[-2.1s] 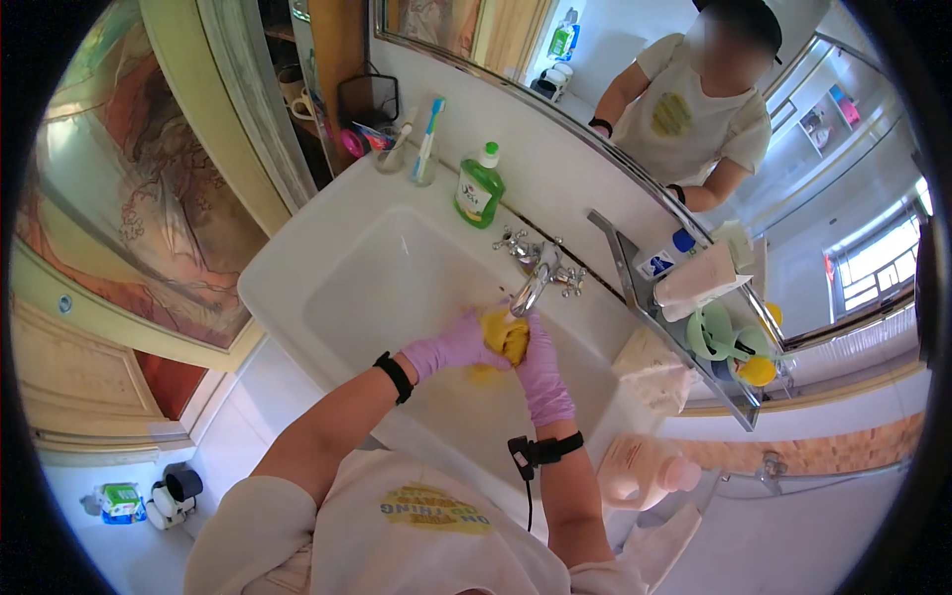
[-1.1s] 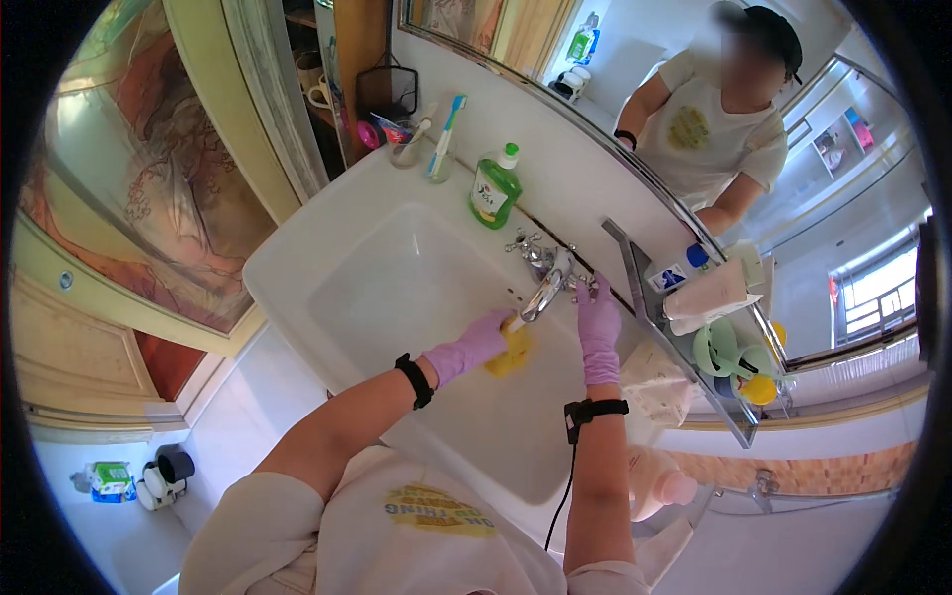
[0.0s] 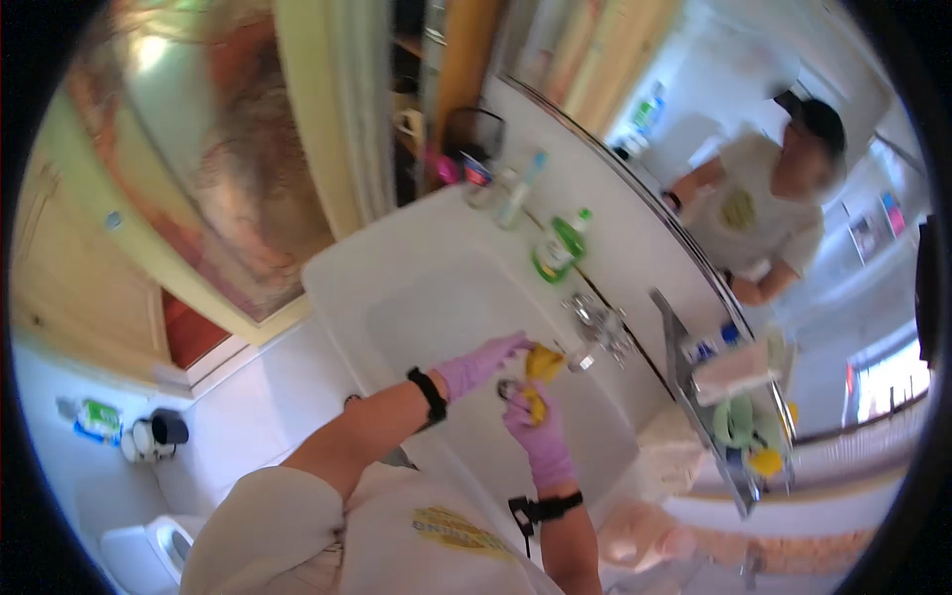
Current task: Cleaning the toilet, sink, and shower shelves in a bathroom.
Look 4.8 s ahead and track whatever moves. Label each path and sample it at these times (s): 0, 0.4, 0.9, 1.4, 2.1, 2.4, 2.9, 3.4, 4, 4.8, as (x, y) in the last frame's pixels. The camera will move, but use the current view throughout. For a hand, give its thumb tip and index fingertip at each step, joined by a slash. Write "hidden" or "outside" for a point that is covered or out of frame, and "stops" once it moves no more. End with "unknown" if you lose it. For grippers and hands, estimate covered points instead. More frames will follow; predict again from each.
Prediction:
yellow cleaning cloth: (540, 375) (533, 368) hidden hidden hidden (243, 306) (147, 397) (86, 407) (41, 401) (44, 373)
left hand: (517, 332)/(531, 349) (542, 319)/(562, 330) (544, 371)/(542, 357) (530, 359)/(520, 360) (363, 282)/(371, 256) (240, 309)/(233, 279) (151, 394)/(152, 397) (85, 410)/(82, 419) (47, 380)/(44, 379) (50, 375)/(47, 377)
right hand: (534, 382)/(527, 390) (542, 374)/(538, 379) (504, 389)/(505, 398) (466, 361)/(469, 366) (395, 273)/(404, 265) (251, 292)/(246, 270) (118, 363)/(117, 364) (98, 374)/(94, 380) (77, 336)/(73, 340) (76, 357)/(79, 361)

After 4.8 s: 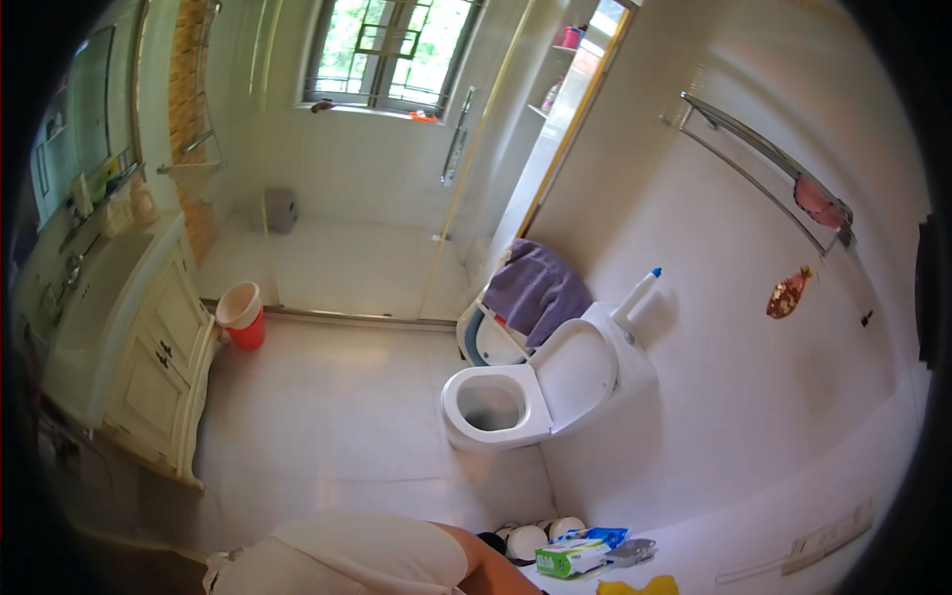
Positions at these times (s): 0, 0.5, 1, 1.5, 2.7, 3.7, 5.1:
yellow cleaning cloth: (640, 588) (585, 586) (544, 581) (472, 495) (431, 251) (462, 161) (336, 123)
sliding glass shower door with chrome handle: (409, 156) (409, 156) (409, 156) (409, 156) (409, 156) (434, 116) (294, 105)
left hand: (617, 589)/(632, 583) (593, 560)/(605, 555) (507, 593)/(517, 587) (425, 519)/(439, 511) (444, 274)/(445, 249) (380, 209)/(381, 199) (348, 222)/(343, 216)
right hand: outside (552, 590)/(559, 583) (536, 587)/(539, 574) (449, 542)/(449, 530) (435, 255)/(430, 251) (473, 156)/(475, 156) (334, 129)/(341, 118)

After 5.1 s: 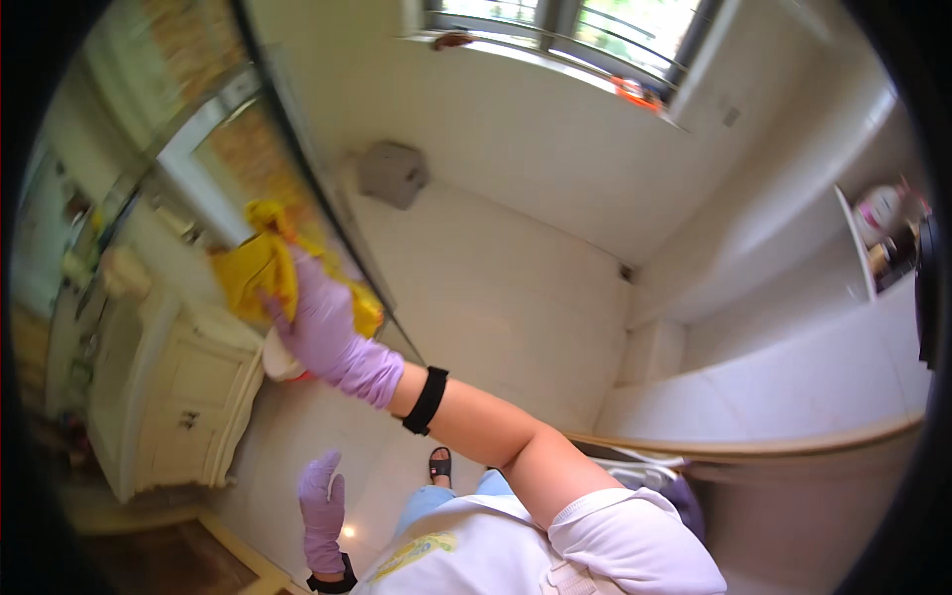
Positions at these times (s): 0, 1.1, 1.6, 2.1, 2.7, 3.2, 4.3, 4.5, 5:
yellow cleaning cloth: (268, 271) (258, 279) (422, 98) (342, 95) (231, 73) (171, 39) (196, 27) (203, 53) (170, 50)
sliding glass shower door with chrome handle: (201, 178) (146, 243) stops
left hand: (342, 479)/(337, 458) (312, 424)/(304, 402) (262, 221)/(200, 235) (310, 149)/(278, 144) (219, 170)/(198, 185) (192, 169)/(177, 190) (187, 172)/(176, 188) (188, 175)/(179, 188) (197, 180)/(186, 189)
right hand: (268, 296)/(287, 242) (274, 258)/(266, 252) (410, 113)/(419, 91) (339, 87)/(334, 87) (227, 57)/(219, 66) (155, 45)/(158, 30) (185, 23)/(193, 9) (194, 46)/(205, 32) (156, 64)/(151, 52)

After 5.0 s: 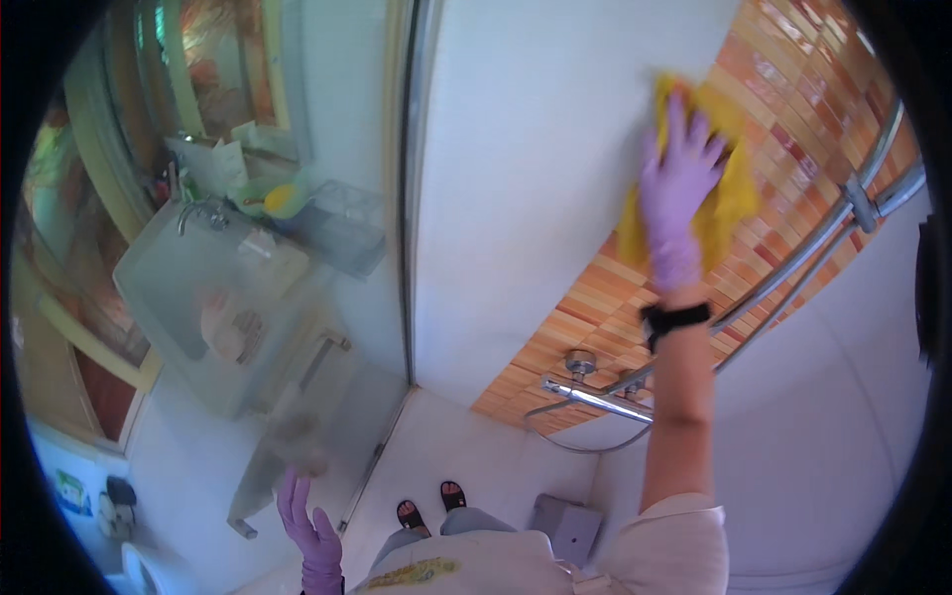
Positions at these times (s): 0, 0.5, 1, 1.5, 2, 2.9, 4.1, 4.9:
yellow cleaning cloth: (693, 171) (484, 260) (702, 197) (653, 339) (606, 379) (884, 199) (745, 376) (675, 382)
left hand: (317, 508)/(304, 480) (333, 505)/(322, 481) (351, 483)/(350, 458) (332, 502)/(335, 481) (379, 474)/(391, 460) (492, 451)/(491, 423) (505, 471)/(508, 448) (504, 487)/(510, 472)
right hand: (647, 140)/(670, 103) (455, 257)/(443, 236) (681, 174)/(697, 140) (600, 338)/(607, 332) (626, 377)/(618, 353) unknown

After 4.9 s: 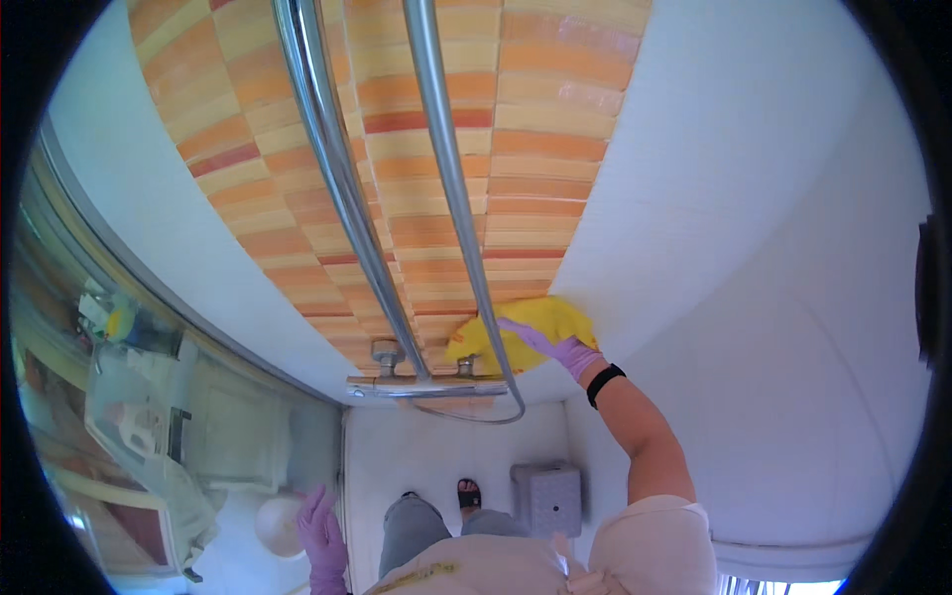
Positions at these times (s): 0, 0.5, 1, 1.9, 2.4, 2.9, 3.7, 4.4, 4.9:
yellow cleaning cloth: (524, 333) (737, 117) (543, 360) (896, 173) (723, 427) hidden (711, 491) (767, 295) (653, 488)
left hand: (327, 516)/(330, 500) (325, 470)/(328, 453) (289, 498)/(291, 483) (389, 430)/(401, 417) (424, 431)/(438, 420) (488, 437)/(503, 425) (475, 442)/(492, 437) (429, 451)/(441, 442) (425, 470)/(436, 461)
right hand: (512, 332)/(496, 308) (776, 89)/(804, 70) (502, 370)/(508, 362) unknown

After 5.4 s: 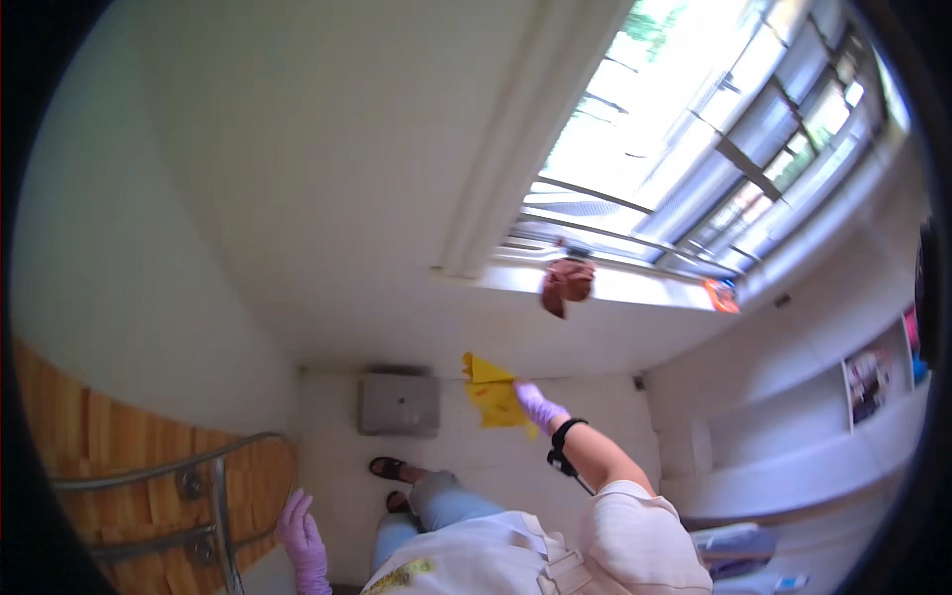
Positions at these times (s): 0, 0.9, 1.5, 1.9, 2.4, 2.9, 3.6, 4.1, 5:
yellow cleaning cloth: (497, 393) (624, 470) (725, 402) (769, 409) (794, 383) (761, 432) (779, 397) (793, 389) (796, 417)
left hand: (305, 521)/(304, 506) (635, 454)/(626, 450) (729, 413)/(732, 409) (762, 363)/(763, 363) (783, 331)/(784, 326) (791, 323)/(793, 319) (780, 312)/(784, 308) (773, 317)/(780, 315) (771, 339)/(778, 335)
right hand: (501, 383)/(494, 381) (644, 457)/(637, 455) (715, 409)/(714, 401) (777, 415)/(778, 402) (804, 373)/(809, 376) (768, 428)/(766, 436) (780, 371)/(786, 368) (813, 393)/(816, 398) (807, 421)/(809, 423)

